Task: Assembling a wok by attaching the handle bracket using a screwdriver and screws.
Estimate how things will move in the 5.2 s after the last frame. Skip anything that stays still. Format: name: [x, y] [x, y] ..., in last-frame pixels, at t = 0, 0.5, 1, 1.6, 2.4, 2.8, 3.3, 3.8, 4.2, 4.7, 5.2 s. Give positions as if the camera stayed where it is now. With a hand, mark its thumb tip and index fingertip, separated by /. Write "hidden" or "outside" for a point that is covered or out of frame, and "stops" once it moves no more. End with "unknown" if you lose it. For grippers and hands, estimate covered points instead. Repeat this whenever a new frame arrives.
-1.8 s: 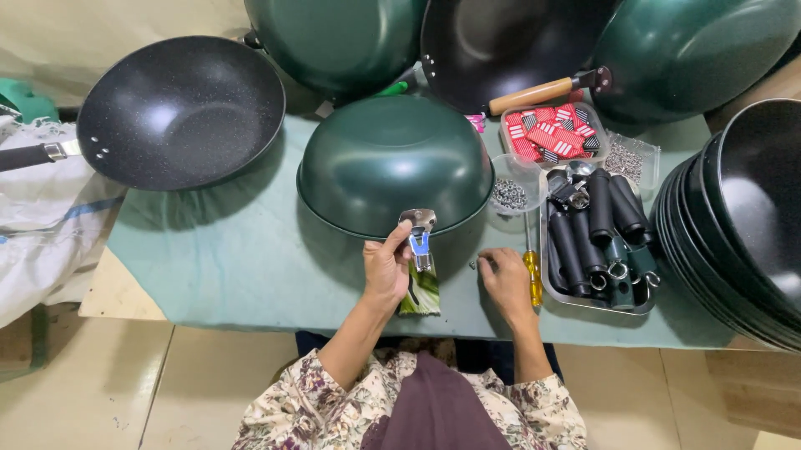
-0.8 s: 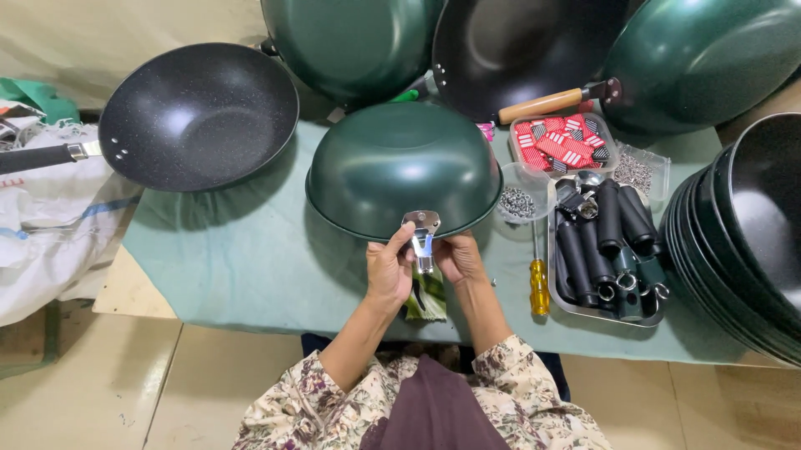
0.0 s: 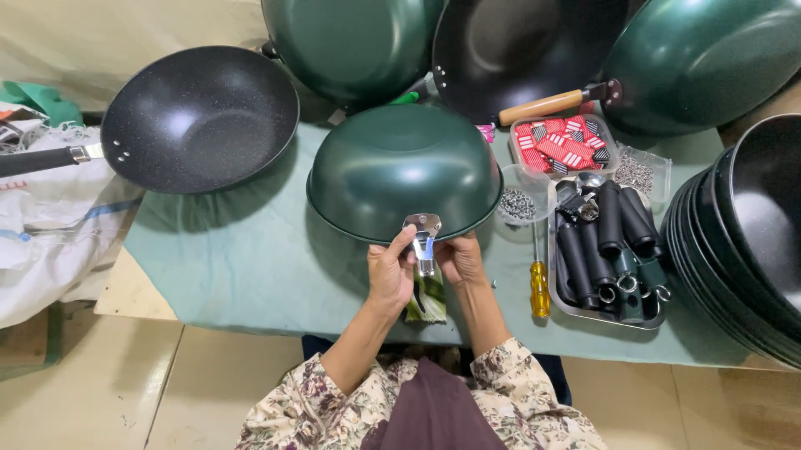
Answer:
right hand: [431, 232]/[445, 209] [443, 231]/[448, 209] [441, 222]/[450, 201] [502, 237]/[500, 224] [519, 206]/[516, 200] [509, 197]/[503, 192] [508, 198]/[504, 193] [507, 194]/[507, 192] [520, 188]/[515, 185] [502, 187]/[502, 187] [497, 186]/[501, 186]

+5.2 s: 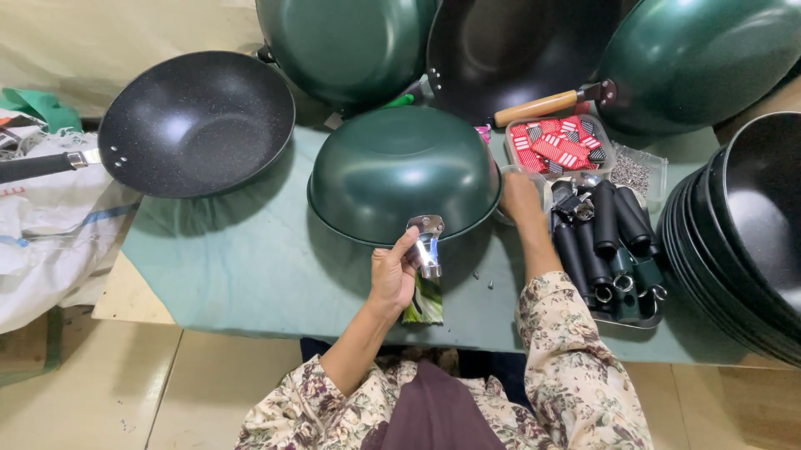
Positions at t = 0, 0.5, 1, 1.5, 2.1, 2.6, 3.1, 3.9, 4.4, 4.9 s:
right hand: [500, 187]/[503, 187] [506, 187]/[505, 187] [500, 183]/[509, 188] [455, 229]/[459, 229] [441, 233]/[440, 229] [439, 235]/[448, 224] [472, 233]/[443, 230] [476, 234]/[447, 227] [468, 233]/[447, 225] [444, 236]/[449, 233]

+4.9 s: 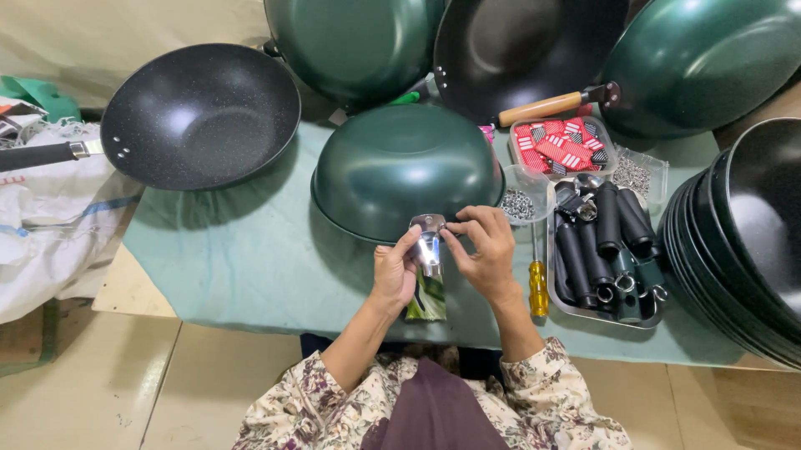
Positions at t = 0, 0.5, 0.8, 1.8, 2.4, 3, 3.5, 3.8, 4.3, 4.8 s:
small silver screw: hidden hidden hidden [481, 270] [472, 251] hidden hidden hidden hidden hidden
right hand: [444, 228]/[449, 226] [443, 225]/[447, 224] [440, 224]/[449, 226] [485, 271]/[485, 265] [471, 252]/[474, 250] [419, 230]/[425, 207] [429, 235]/[433, 214] [481, 257]/[481, 237] [491, 263]/[488, 243] [503, 265]/[497, 245]

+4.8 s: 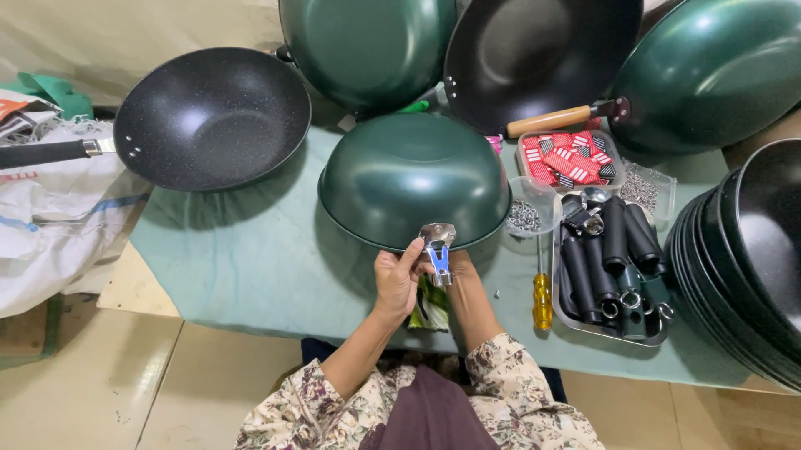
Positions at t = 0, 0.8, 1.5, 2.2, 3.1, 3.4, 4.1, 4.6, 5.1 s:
chrome handle bracket: [438, 251] [440, 256] [436, 255] [440, 257] [439, 255] [440, 255] [437, 266] [441, 271] [440, 272]
right hand: [508, 279]/[503, 258] [444, 232]/[439, 215] [478, 260]/[473, 251] [525, 254]/[520, 249] [516, 222]/[515, 217] [513, 218]/[517, 215] [435, 239]/[436, 238] [429, 243]/[428, 241] [426, 244]/[426, 242]

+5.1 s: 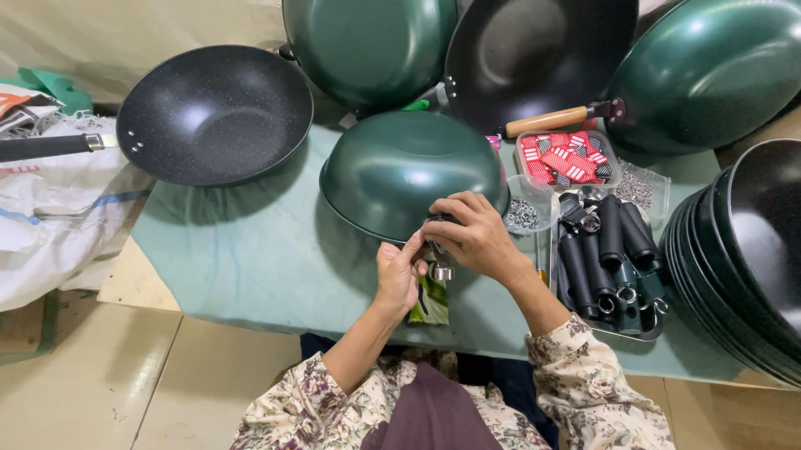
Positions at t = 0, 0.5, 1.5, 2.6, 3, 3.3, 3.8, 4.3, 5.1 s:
green wok with black interior: [414, 177] [414, 178] [414, 179] [413, 185] [411, 192] [414, 194] [426, 196] [419, 184] [426, 153]
chrome handle bracket: [438, 262] [441, 263] [437, 251] [430, 256] [421, 269] [413, 273] [408, 270] [370, 237] [274, 134]
left hand: [421, 234]/[417, 231] [416, 235]/[416, 236] [416, 239]/[413, 240] [409, 248]/[406, 248] [401, 256]/[397, 252] [388, 263]/[391, 264] [350, 244]/[318, 200] [329, 218]/[319, 184] [327, 204]/[327, 200]
right hand: [425, 230]/[425, 228] [419, 229]/[430, 226] [458, 228]/[439, 241] [489, 243]/[474, 230] [487, 252]/[477, 250] [478, 247]/[475, 250] [489, 246]/[483, 244] [486, 220]/[488, 204] [508, 230]/[521, 209]

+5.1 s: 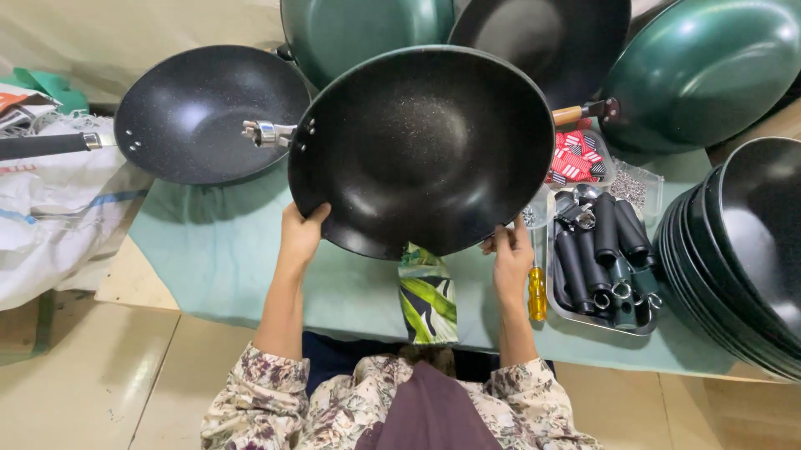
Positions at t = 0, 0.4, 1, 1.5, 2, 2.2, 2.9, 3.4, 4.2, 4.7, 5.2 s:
green wok with black interior: [421, 153] [412, 163] [418, 194] [423, 223] stops
chrome handle bracket: [268, 132] [286, 145] [300, 172] [322, 166] [329, 153] stops
leaf-patterned cloth: [428, 295] [428, 295] [512, 294] [517, 280] [522, 278] [522, 278] [532, 258] [526, 249] [524, 276] stops
yellow-handled screwdriver: [536, 281] [536, 281] [536, 281] [536, 281] [536, 281] [539, 284] [549, 292] [554, 308] [535, 262] [395, 210] [399, 199]
left hand: [322, 203]/[321, 199] [341, 222]/[336, 219] [355, 248]/[348, 246] [342, 247]/[342, 248] [330, 207]/[312, 195] [369, 209]/[372, 186] [514, 314]/[529, 292] [514, 286]/[505, 281] [517, 251]/[517, 223] [384, 202]/[383, 191] [319, 168]/[320, 165]
right hand: [502, 228]/[515, 207] [451, 270]/[487, 241] [532, 290]/[537, 265] [545, 267]/[551, 244] [539, 307]/[542, 291] [531, 315]/[537, 298] [525, 320]/[533, 304] [555, 345]/[553, 328] [573, 313]/[565, 294] [433, 236]/[435, 211] [439, 217]/[438, 203]

